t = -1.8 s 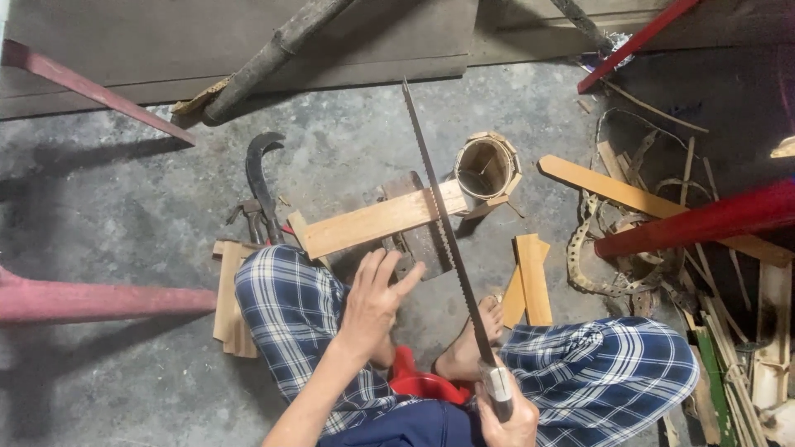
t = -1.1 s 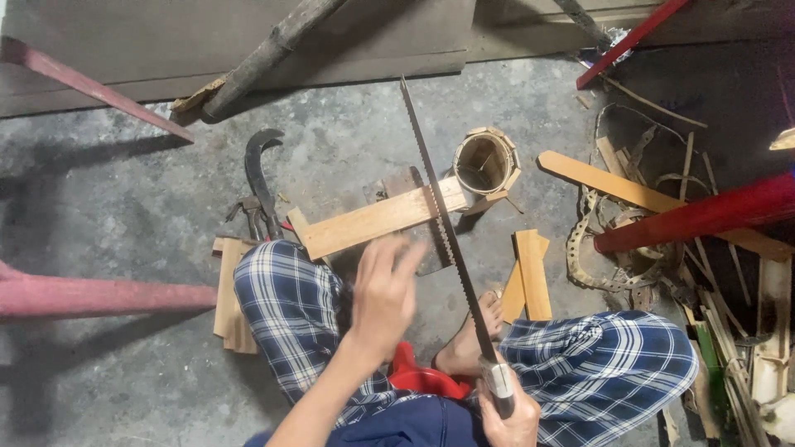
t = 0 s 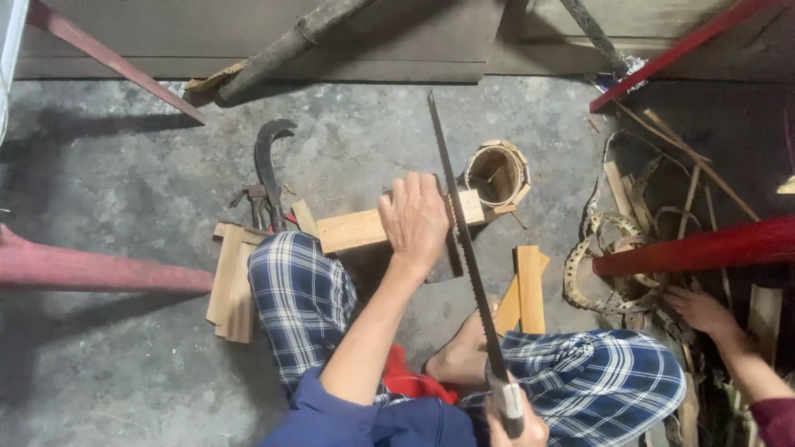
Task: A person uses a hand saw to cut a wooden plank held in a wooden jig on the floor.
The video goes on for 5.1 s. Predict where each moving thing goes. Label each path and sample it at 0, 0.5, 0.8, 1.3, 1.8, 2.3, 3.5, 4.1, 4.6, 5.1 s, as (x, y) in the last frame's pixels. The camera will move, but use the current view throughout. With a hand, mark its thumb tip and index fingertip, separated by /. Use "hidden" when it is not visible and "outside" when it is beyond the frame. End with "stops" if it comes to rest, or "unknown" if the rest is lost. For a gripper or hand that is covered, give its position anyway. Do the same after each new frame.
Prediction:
hand saw: (472, 263) (467, 252) (469, 227) (468, 236) (469, 237) (462, 243) (467, 246) (464, 229) (469, 247) (470, 254)
left hand: (421, 192)/(430, 197) (420, 196)/(432, 203) (424, 192)/(437, 202) (430, 232)/(426, 225) (427, 283)/(410, 241) (411, 282)/(395, 250) (432, 190)/(428, 197) (424, 186)/(427, 198) stops
right hand: (490, 395)/(504, 363) (486, 381)/(501, 356) (483, 368)/(491, 349) (481, 376)/(490, 363) (483, 374)/(495, 356) (475, 378)/(491, 356) (476, 378)/(488, 354) (470, 365)/(486, 348) (477, 386)/(496, 360) (480, 388)/(501, 367)

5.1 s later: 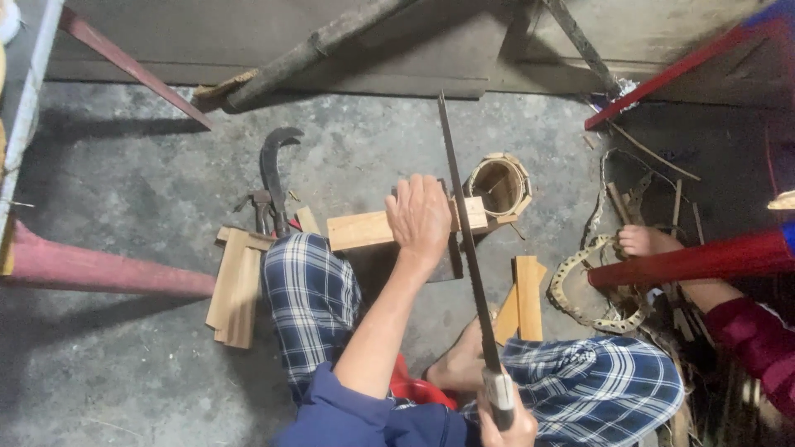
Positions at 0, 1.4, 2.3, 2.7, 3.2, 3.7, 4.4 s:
hand saw: (472, 262) (469, 238) (467, 233) (463, 224) (463, 223) (467, 239) (469, 241)
right hand: (480, 393)/(501, 373) (477, 375)/(497, 351) (481, 361)/(491, 346) (474, 353)/(484, 337) (479, 357)/(493, 330) (478, 371)/(495, 345) (479, 370)/(495, 346)

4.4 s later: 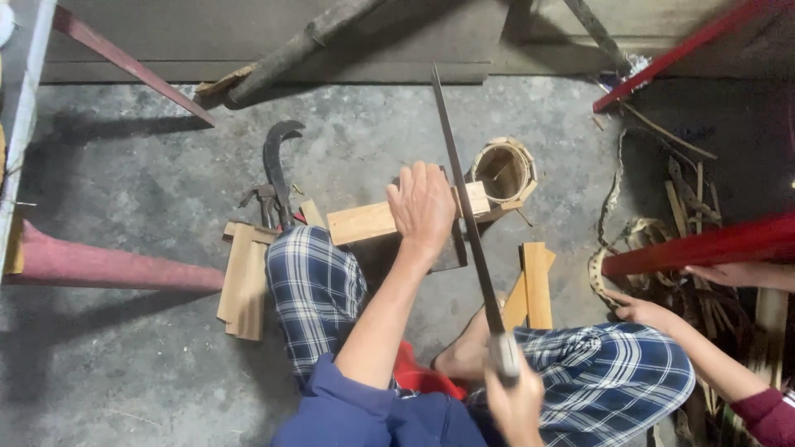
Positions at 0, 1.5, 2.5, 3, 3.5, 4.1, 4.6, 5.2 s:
hand saw: (472, 230) (470, 224) (467, 213) (464, 209) (462, 212) (473, 251) (477, 262) (469, 218)
right hand: (485, 359)/(501, 335) (481, 364)/(491, 344) (483, 353)/(491, 339) (480, 355)/(487, 348) (481, 352)/(492, 338) (488, 387)/(505, 363) (489, 396)/(508, 367) (472, 350)/(480, 338)

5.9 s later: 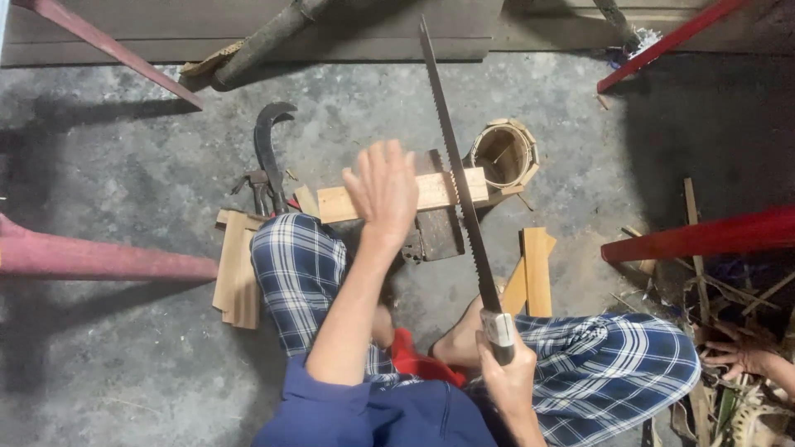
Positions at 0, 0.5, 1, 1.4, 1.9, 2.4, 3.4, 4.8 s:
hand saw: (463, 194) (465, 206) (467, 215) (467, 216) (464, 200) (470, 213) (475, 239) (509, 212)
pale wooden plank: (402, 195) (405, 205) (410, 218) stops
left hand: (414, 155)/(401, 154) (387, 172)/(384, 188) (394, 180)/(385, 180) (437, 182)/(440, 194) (429, 188)/(438, 197) stops
right hand: (478, 337)/(482, 328) (476, 350)/(483, 331) (482, 361)/(492, 334) (486, 362)/(499, 330) (487, 355)/(497, 325) (488, 361)/(501, 340) (494, 387)/(513, 356) (503, 381)/(521, 368)

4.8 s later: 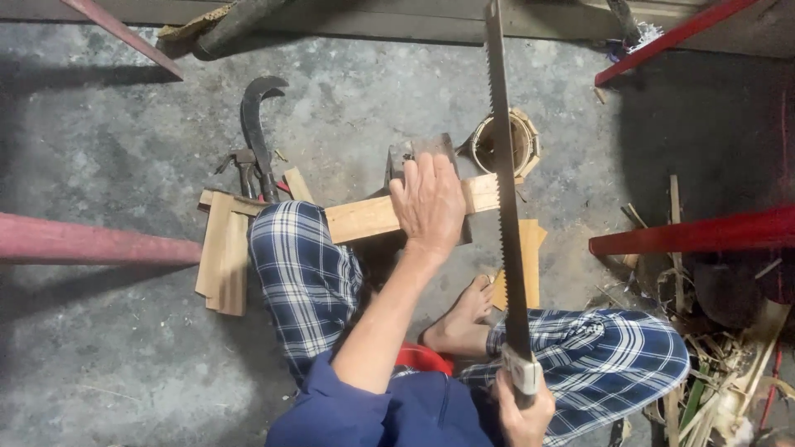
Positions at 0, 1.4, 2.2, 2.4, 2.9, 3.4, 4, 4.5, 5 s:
hand saw: (508, 205) (477, 227) (472, 196) (483, 245) (471, 197) (467, 179) (477, 248) (482, 243) (470, 193)
right hand: (498, 373)/(515, 360) (491, 378)/(509, 349) (490, 347)/(505, 319) (498, 384)/(516, 355) (486, 346)/(503, 324) (481, 324)/(493, 303) (495, 390)/(512, 360) (496, 386)/(512, 355) (485, 341)/(500, 321)

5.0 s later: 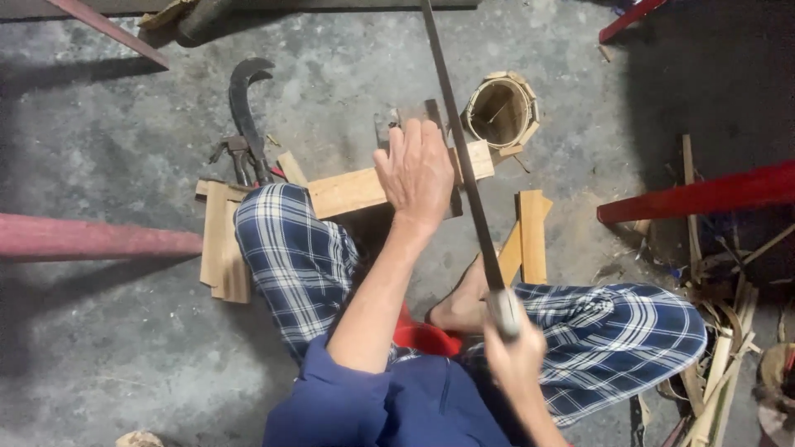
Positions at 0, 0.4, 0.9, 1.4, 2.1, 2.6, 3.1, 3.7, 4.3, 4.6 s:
hand saw: (465, 164) (468, 178) (462, 149) (463, 149) (466, 168) (458, 145) (466, 157) (480, 228) (459, 139) (471, 181)
right hand: (485, 316)/(500, 294) (488, 331)/(501, 309) (480, 300)/(489, 287) (476, 308)/(484, 303) (485, 324)/(497, 301) (473, 298)/(484, 279) (477, 316)/(492, 296) (494, 368)/(510, 338) (473, 292)/(483, 282) (485, 331)/(500, 310)

